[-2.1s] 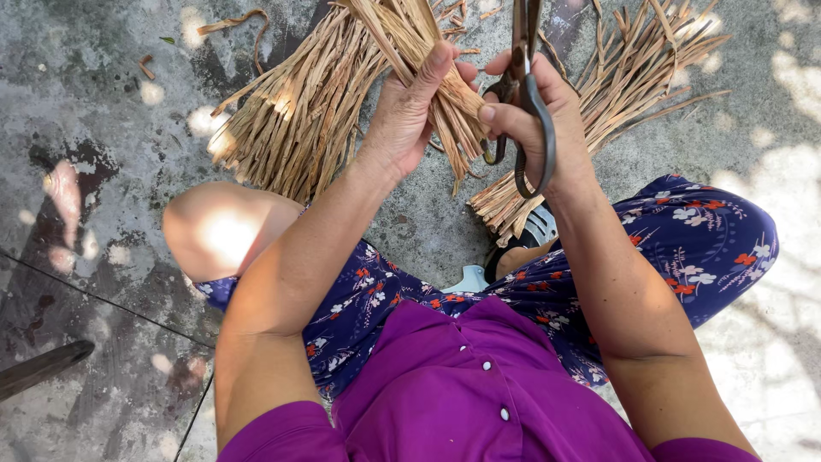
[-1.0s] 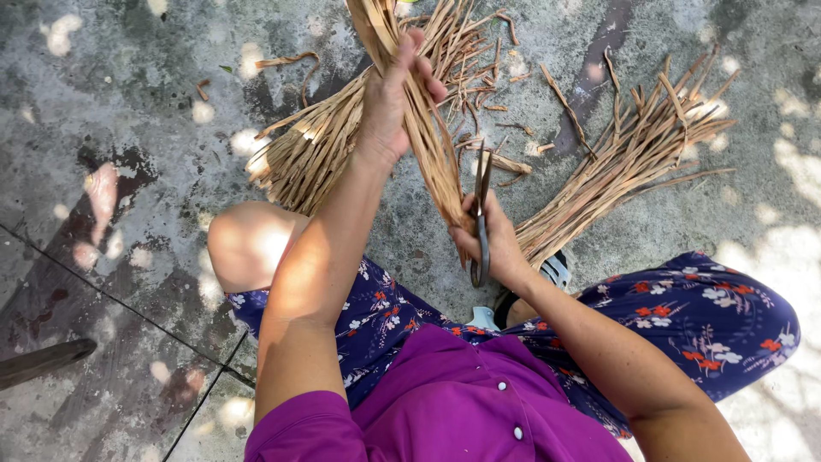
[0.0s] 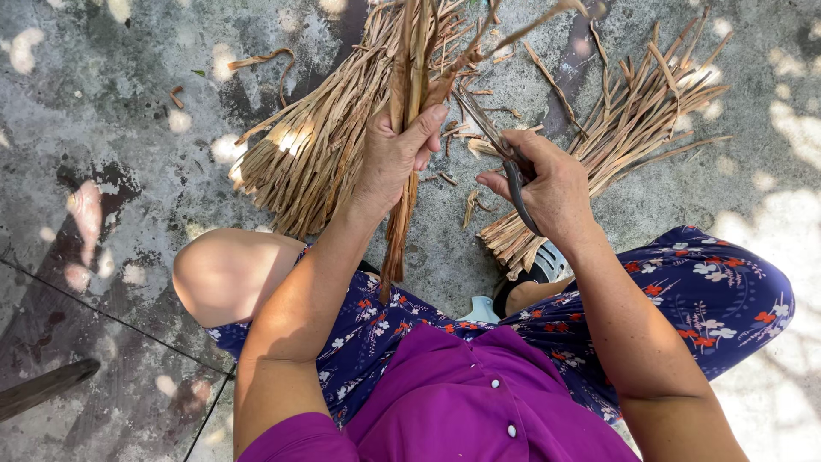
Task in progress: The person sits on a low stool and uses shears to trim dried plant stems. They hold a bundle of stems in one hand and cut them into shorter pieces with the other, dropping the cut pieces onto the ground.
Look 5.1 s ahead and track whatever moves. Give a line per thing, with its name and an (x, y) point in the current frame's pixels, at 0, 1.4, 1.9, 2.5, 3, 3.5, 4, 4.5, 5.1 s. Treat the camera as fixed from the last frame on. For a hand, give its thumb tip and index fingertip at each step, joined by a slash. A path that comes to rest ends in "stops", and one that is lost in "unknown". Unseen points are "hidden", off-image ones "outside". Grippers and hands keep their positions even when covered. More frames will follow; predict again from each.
black metal shears: (505, 157) (508, 164) (509, 159) (516, 157) (569, 131) (573, 139) (560, 139) (565, 140) (539, 154)
small bundle of dried stems: (408, 122) (411, 125) (414, 128) (381, 126) (375, 124) (396, 123) (419, 141) (410, 134) (394, 123)
left hand: (441, 112)/(446, 97) (437, 115)/(455, 107) (444, 129)/(454, 122) (411, 112)/(424, 104) (404, 119)/(416, 105) (390, 115)/(427, 115) (418, 142)/(442, 140) (420, 141)/(424, 133) (407, 132)/(406, 124)
right hand: (479, 184)/(503, 140) (481, 190)/(500, 149) (483, 191)/(508, 143) (485, 181)/(505, 143) (528, 143)/(550, 119) (529, 157)/(556, 117) (517, 164)/(547, 113) (524, 159)/(546, 117) (505, 180)/(520, 141)

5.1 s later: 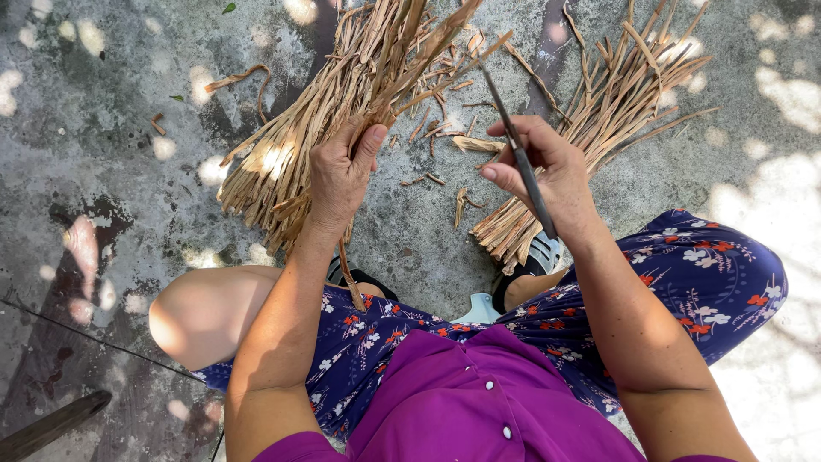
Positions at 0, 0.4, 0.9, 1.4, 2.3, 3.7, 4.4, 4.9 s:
black metal shears: (516, 144) (522, 139) (553, 118) (538, 128) (594, 88) (497, 135) (775, 146) (772, 134)
small bundle of dried stems: (369, 126) (388, 131) (369, 129) (381, 139) (383, 153) (481, 141) (584, 156) (535, 197)
left hand: (382, 134)/(382, 125) (397, 143)/(393, 125) (381, 138)/(385, 143) (388, 151)/(391, 155) (385, 169)/(381, 157) (474, 55)/(489, 74) (595, 178)/(589, 134) (514, 241)/(501, 212)
right hand: (483, 173)/(496, 132) (486, 166)/(503, 124) (510, 141)/(529, 110) (506, 155)/(516, 116) (551, 99)/(567, 81) (448, 164)/(477, 109) (797, 119)/(800, 100) (820, 130)/(774, 121)

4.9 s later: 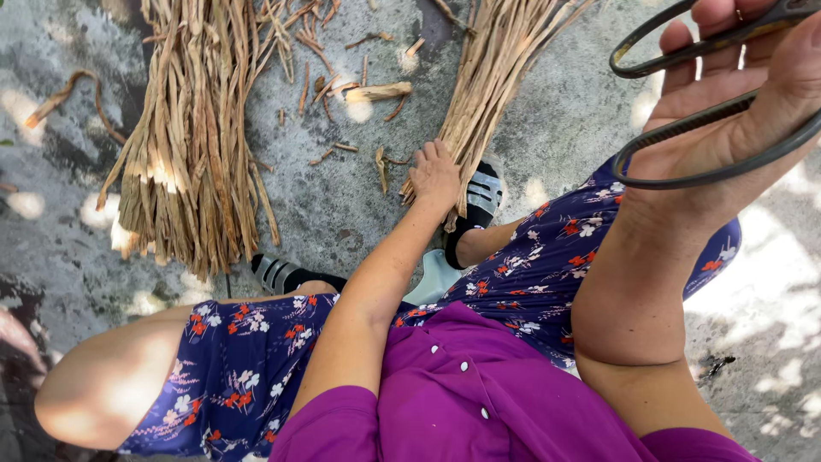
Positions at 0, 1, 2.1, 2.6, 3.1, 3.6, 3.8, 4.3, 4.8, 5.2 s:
black metal shears: (750, 71) (555, 88) (554, 68) (538, 58) (541, 61) (535, 64) (532, 63) (526, 59) (354, 126) (309, 198)
thick bundle of dried stems: hidden hidden hidden (305, 145) (225, 107) (212, 132) (211, 130) (198, 128) (186, 179) (142, 195)
left hand: (458, 171)/(434, 140) (207, 175)/(179, 164) (297, 160)/(263, 149) (341, 171)/(291, 153) (247, 101)/(231, 87) (304, 137)/(292, 130) (273, 127)/(271, 119) (212, 106)/(225, 95) (110, 177)/(126, 119) (141, 187)/(103, 106)
right hand: outside/(756, 36) (615, 86)/(571, 84) (582, 48)/(554, 48) (566, 42)/(541, 39) (569, 33)/(542, 28) (558, 49)/(548, 3) (551, 47)/(546, 3) (526, 32)/outside (340, 135)/(308, 97) (245, 251)/(245, 141)

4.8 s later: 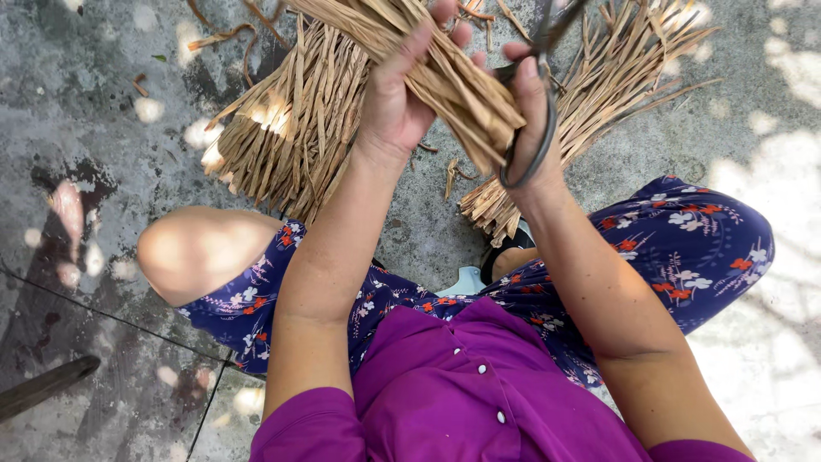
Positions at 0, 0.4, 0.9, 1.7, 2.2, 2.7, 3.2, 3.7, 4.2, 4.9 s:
black metal shears: (536, 71) (496, 100) (438, 160) (468, 117) (472, 116) (467, 123) (514, 97) (516, 94) (517, 99) (479, 108)
thick bundle of dried stems: (430, 64) (406, 60) (367, 73) (342, 80) (392, 90) (402, 86) (378, 82) (380, 81) (359, 78) (367, 86)
left hand: (417, 33)/(435, 12) (424, 47)/(426, 3) (359, 3)/outside (357, 25)/(383, 36) (422, 73)/(428, 77) (423, 83)/(433, 84) (394, 80)/(399, 101) (400, 92)/(385, 122) (386, 71)/(401, 53) (394, 72)/(390, 76)
right hand: (535, 65)/(510, 52) (437, 121)/(474, 55) (412, 187)/(423, 151) (438, 147)/(465, 88) (451, 151)/(474, 92) (446, 156)/(464, 106) (479, 130)/(508, 78) (488, 129)/(510, 83) (487, 130)/(504, 91) (451, 144)/(471, 97)

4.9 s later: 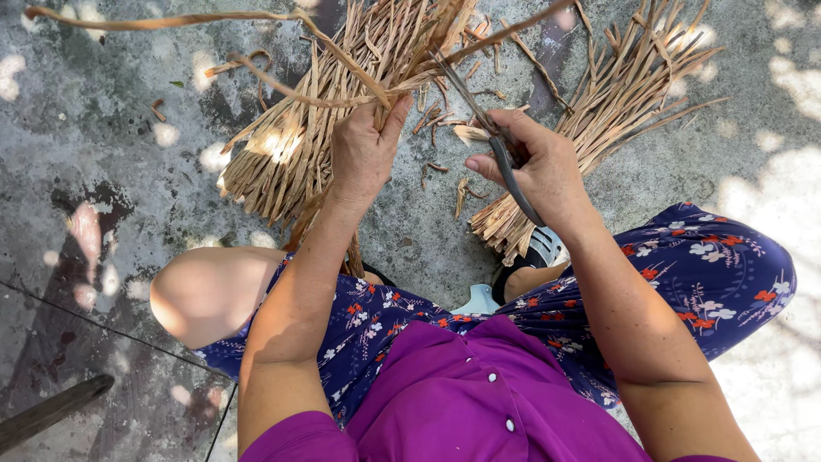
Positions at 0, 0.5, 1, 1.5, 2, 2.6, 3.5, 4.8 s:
black metal shears: (493, 133) (498, 132) (501, 134) (538, 122) (531, 120) (487, 95) (671, 53) (637, 61)
thick bundle of dried stems: (382, 113) (393, 114) (398, 113) (372, 102) (378, 117) (432, 135) (320, 96) (344, 126)
left hand: (408, 99)/(403, 103) (421, 115)/(411, 79) (426, 114)/(414, 116) (391, 100)/(389, 106) (407, 113)/(390, 115) (448, 150)/(445, 118) (351, 101)/(339, 77) (345, 145)/(350, 116)
right hand: (467, 168)/(484, 123) (472, 162)/(498, 117) (476, 161)/(492, 123) (493, 140)/(532, 100) (489, 141)/(514, 102) (463, 112)/(478, 76) (629, 49)/(663, 20) (600, 71)/(606, 42)

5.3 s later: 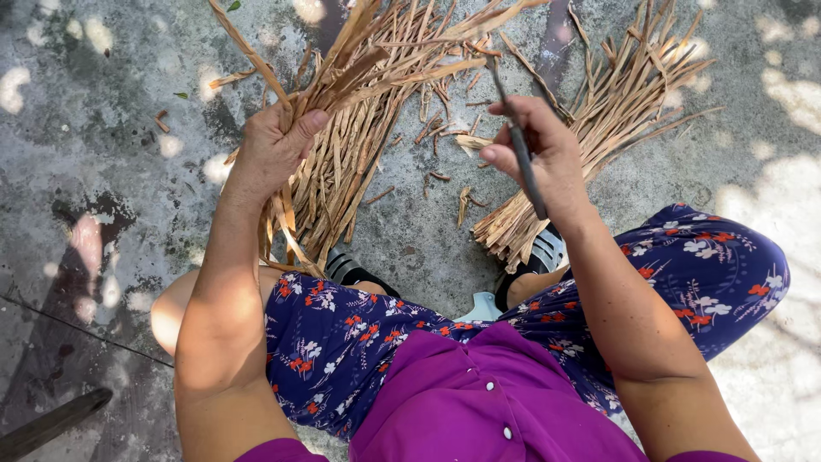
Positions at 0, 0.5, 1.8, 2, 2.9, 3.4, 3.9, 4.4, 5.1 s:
black metal shears: (516, 133) (509, 124) (513, 106) (527, 98) (440, 146) (551, 107) (478, 163) (469, 158) (484, 162)
thick bundle of dried stems: (301, 113) (321, 133) (308, 125) (303, 123) (306, 133) (301, 129) (311, 127) (338, 135) (328, 125)
left hand: (322, 114)/(318, 128) (349, 144)/(344, 124) (324, 129)/(323, 148) (315, 125)/(321, 140) (316, 137)/(339, 142) (309, 128)/(317, 149) (335, 127)/(341, 136) (363, 139)/(374, 145) (348, 133)/(340, 155)
right hand: (481, 152)/(492, 112) (475, 140)/(486, 113) (488, 123)/(492, 101) (501, 114)/(501, 101) (455, 150)/(422, 153) (548, 91)/(530, 97) (454, 197)/(460, 153) (446, 190)/(464, 143) (459, 188)/(468, 159)

